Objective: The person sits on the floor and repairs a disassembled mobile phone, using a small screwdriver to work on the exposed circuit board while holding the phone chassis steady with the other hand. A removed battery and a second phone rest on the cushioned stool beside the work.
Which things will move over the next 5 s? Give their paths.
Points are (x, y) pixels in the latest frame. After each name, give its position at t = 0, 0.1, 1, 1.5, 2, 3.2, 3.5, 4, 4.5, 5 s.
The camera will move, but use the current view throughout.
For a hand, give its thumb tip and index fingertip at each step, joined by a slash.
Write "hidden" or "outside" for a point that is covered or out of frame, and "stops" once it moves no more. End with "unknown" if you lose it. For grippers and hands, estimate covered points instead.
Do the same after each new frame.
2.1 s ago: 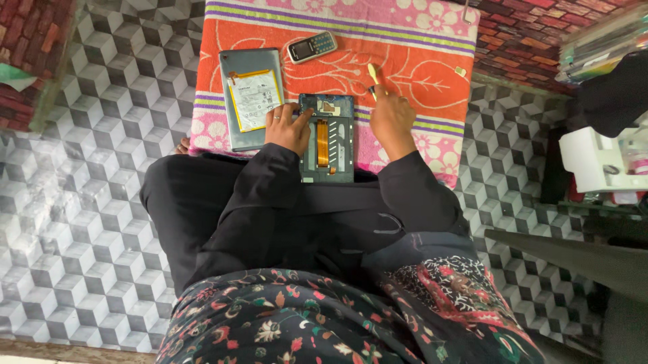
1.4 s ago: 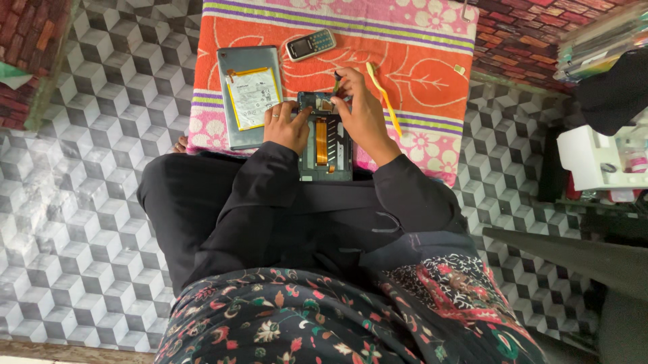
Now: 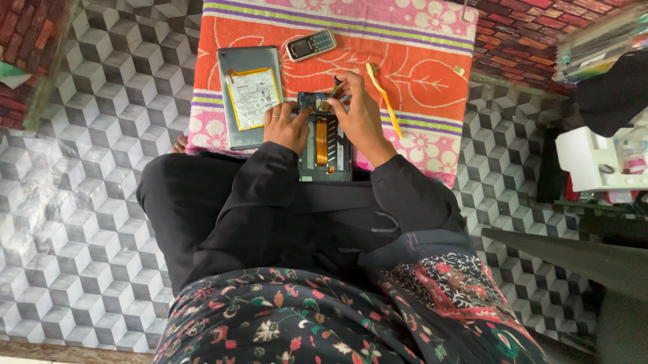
small black and yellow screwdriver: (336, 89) (336, 89) (333, 91) (336, 92) (334, 87) (333, 91) (334, 88) (331, 87) (324, 95) (331, 86)
right hand: (329, 101)/(340, 76) (329, 101)/(340, 76) (330, 99)/(337, 81) (327, 100)/(340, 80) (331, 101)/(339, 75) (329, 102)/(337, 81) (329, 101)/(337, 77) (326, 103)/(334, 74) (323, 107)/(318, 80) (331, 96)/(333, 74)

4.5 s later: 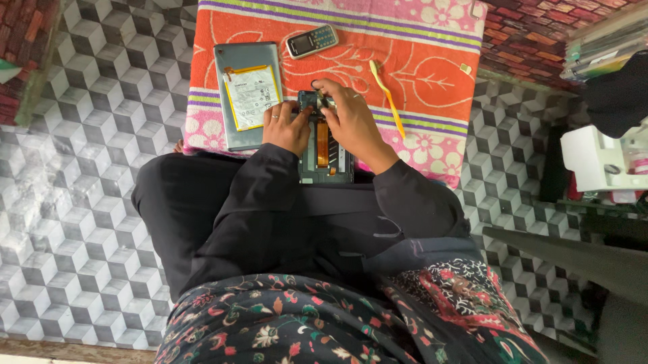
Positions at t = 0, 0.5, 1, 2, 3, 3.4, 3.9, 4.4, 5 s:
small black and yellow screwdriver: (324, 99) (331, 90) (338, 93) (348, 105) (375, 119) (371, 127) (361, 105) (368, 89) (360, 87)
left hand: (306, 122)/(313, 103) (306, 122)/(313, 103) (306, 122)/(314, 104) (315, 136)/(318, 117) (355, 187)/(343, 141) (350, 195)/(343, 144) (343, 183)/(342, 142) (345, 180)/(345, 138) (346, 175)/(345, 132)
right hand: (323, 111)/(318, 83) (331, 99)/(333, 77) (326, 100)/(340, 82) (341, 115)/(354, 94) (363, 126)/(386, 110) (355, 126)/(373, 112) (348, 113)/(365, 91) (359, 103)/(377, 77) (353, 97)/(368, 74)

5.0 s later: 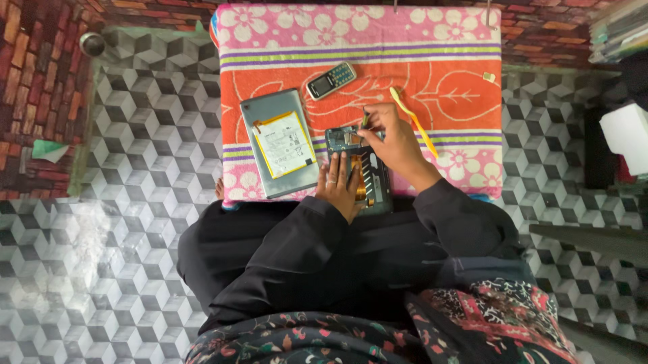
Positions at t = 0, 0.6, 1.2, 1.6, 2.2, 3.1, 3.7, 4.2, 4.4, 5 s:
small black and yellow screwdriver: (364, 121) (365, 123) (366, 116) (393, 102) (403, 99) (399, 99) (399, 105) stops
right hand: (358, 132)/(371, 108) (355, 131)/(371, 109) (357, 123)/(374, 107) (385, 109)/(405, 90) (399, 107)/(413, 85) (397, 120)/(388, 109) (389, 125)/(391, 123) (387, 126)/(391, 126) (388, 126)/(392, 126) (384, 123)/(387, 123)

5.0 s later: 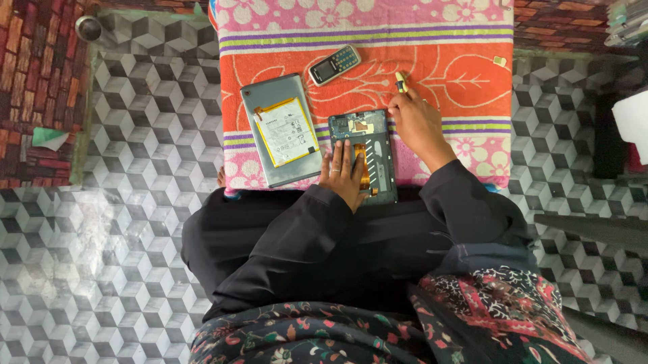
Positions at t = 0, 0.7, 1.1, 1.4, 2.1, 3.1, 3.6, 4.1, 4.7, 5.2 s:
small black and yellow screwdriver: (402, 90) (350, 115) (370, 102) (368, 105) (363, 110) stops
right hand: (391, 108)/(394, 108) (350, 135)/(349, 132) (363, 122)/(367, 120) (362, 126)/(366, 123) (361, 129)/(361, 128) stops

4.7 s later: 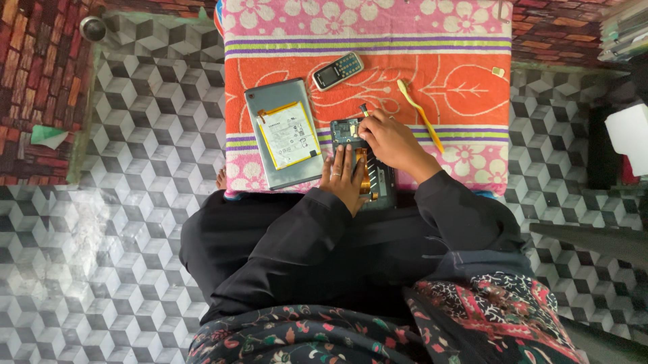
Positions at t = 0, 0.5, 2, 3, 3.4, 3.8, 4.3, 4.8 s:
small black and yellow screwdriver: (366, 113) (363, 114) (376, 117) (385, 113) (396, 110) (406, 108) (395, 111) (389, 113)
right hand: (363, 134)/(365, 131) (361, 136)/(364, 134) (375, 140)/(377, 138) (381, 133)/(385, 132) (392, 132)/(395, 132) (402, 130)/(403, 129) (387, 124)/(399, 87) (381, 121)/(393, 92)

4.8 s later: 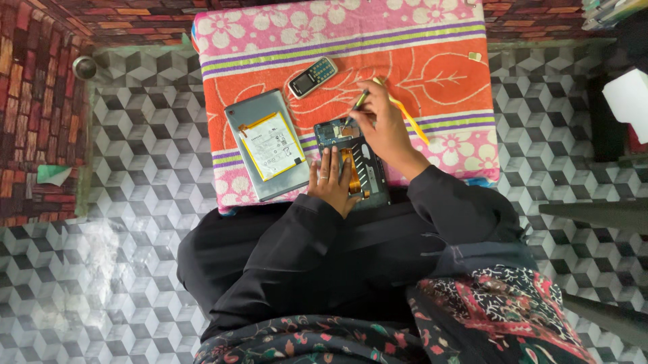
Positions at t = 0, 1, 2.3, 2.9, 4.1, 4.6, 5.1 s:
small black and yellow screwdriver: (358, 104) (361, 110) (391, 83) (392, 85) (383, 93) stops
right hand: (353, 114)/(359, 83) (358, 118)/(355, 88) (391, 105)/(382, 79) (377, 101)/(380, 100) (372, 111)/(373, 110) stops

